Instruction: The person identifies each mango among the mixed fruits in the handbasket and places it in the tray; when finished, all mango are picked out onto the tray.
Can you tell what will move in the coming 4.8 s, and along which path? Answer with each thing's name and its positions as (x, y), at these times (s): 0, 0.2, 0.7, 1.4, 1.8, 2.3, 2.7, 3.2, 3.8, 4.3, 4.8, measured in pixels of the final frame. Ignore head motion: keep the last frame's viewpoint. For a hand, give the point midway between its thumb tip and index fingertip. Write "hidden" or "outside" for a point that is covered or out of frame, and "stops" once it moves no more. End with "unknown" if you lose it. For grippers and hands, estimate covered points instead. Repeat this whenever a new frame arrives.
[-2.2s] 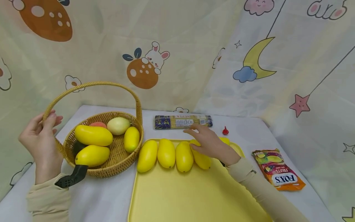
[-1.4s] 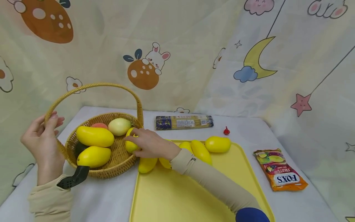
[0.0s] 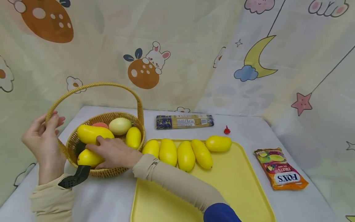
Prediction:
large yellow mango: (93, 157) (92, 157) (94, 157) (106, 152) (125, 146) (143, 154) (148, 162) (149, 184) (147, 193) (145, 191) (147, 188)
right hand: (90, 161) (89, 161) (92, 158) (104, 152) (123, 146) (141, 156) (148, 165) (149, 188) (147, 193) (151, 184) (150, 177)

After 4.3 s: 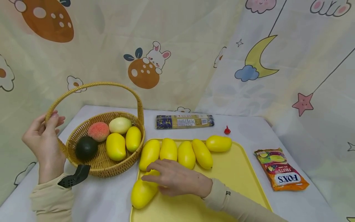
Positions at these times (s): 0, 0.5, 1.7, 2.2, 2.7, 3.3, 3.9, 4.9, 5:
yellow mango with green tip: (116, 147) (116, 147) (115, 147) (113, 148) (111, 154) (108, 158) (107, 151) (164, 181) (165, 183)
right hand: (151, 184) (149, 177) (116, 145) (112, 148) (108, 156) (107, 158) (107, 151) (165, 181) (166, 183)

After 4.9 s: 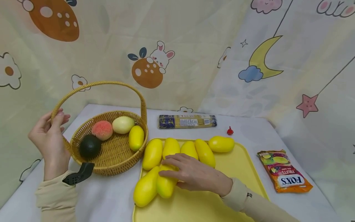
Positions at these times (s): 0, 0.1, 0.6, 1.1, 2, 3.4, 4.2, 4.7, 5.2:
yellow mango with green tip: (167, 181) (168, 183) (168, 188) (170, 187) (177, 189) stops
small yellow mango: (136, 138) (136, 138) (136, 138) (136, 138) (136, 138) (133, 141) (129, 142) (131, 135) (151, 141)
right hand: (168, 180) (169, 182) (168, 189) (173, 183) (164, 159) (132, 137) (130, 142) (131, 135) (152, 143)

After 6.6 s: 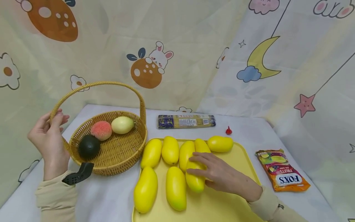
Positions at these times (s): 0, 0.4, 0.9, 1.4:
small yellow mango: (195, 176) (197, 183) (198, 187) (198, 186)
right hand: (198, 177) (199, 184) (199, 187) (202, 183)

